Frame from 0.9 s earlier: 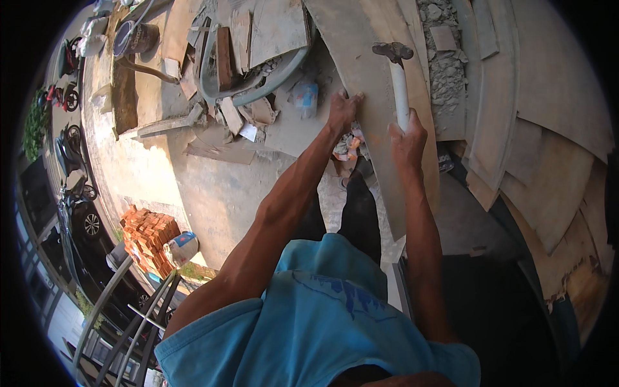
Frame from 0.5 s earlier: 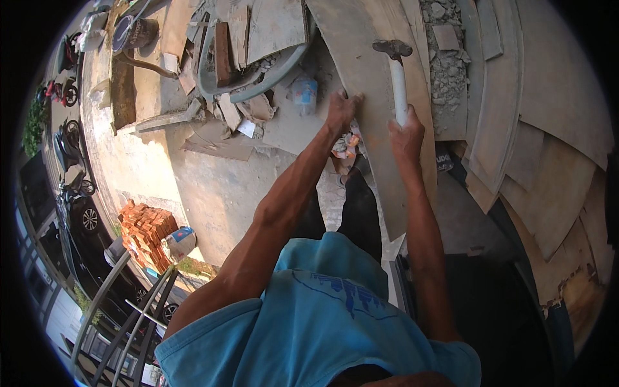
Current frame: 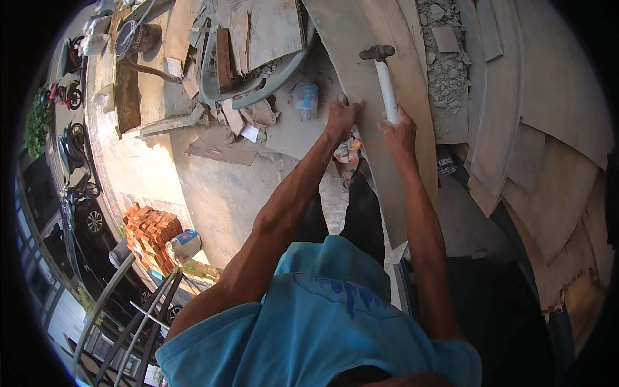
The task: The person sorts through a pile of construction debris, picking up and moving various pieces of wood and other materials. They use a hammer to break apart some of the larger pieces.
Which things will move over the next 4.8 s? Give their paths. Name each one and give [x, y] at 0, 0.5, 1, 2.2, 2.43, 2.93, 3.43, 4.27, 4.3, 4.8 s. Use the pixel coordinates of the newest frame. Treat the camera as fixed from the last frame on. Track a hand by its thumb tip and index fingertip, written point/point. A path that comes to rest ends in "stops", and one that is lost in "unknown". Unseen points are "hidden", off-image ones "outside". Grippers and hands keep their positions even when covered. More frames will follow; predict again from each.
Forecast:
hammer with white handle: [384, 77] [377, 85] [389, 91] [416, 111] [416, 75] [417, 69] [438, 68] [408, 121] [411, 131] [417, 195]
long plywood board: [372, 77] [376, 72] [372, 58] [374, 46] [385, 65] [396, 86] [407, 73] [373, 67] [373, 67] [363, 96]
left hand: [361, 100]/[362, 98] [363, 104]/[364, 102] [364, 108]/[366, 105] [385, 152]/[380, 138] [396, 158]/[391, 142] [415, 178]/[416, 162] [371, 46]/[362, 45] outside outside [319, 80]/[319, 73]
right hand: [384, 123]/[390, 116] [384, 129]/[390, 122] [382, 136]/[387, 130] [400, 153]/[402, 142] [399, 124]/[404, 108] [408, 108]/[428, 97] [432, 109]/[446, 100] [404, 161]/[418, 154] [404, 171]/[418, 163] [397, 226]/[402, 220]

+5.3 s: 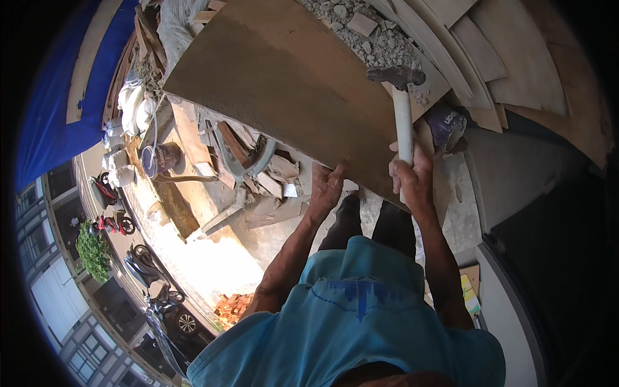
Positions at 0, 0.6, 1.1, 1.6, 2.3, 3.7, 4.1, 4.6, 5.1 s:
hammer with white handle: [401, 108] [339, 60] [350, 64] [368, 58] [419, 45] hidden hidden hidden hidden
long plywood board: [309, 97] [289, 93] [284, 95] [292, 97] [325, 95] outside outside [487, 369] [530, 319]
left hand: [345, 158]/[349, 155] [360, 169]/[363, 160] [358, 167]/[360, 159] [361, 165]/[363, 155] [381, 171]/[385, 161] [531, 148]/[538, 139] [507, 133]/[517, 127] [433, 77]/[416, 83] [425, 192]/[429, 195]
right hand: [398, 163]/[395, 149] [348, 116]/[351, 106] [353, 122]/[353, 112] [360, 115]/[360, 106] [396, 107]/[383, 86] unknown

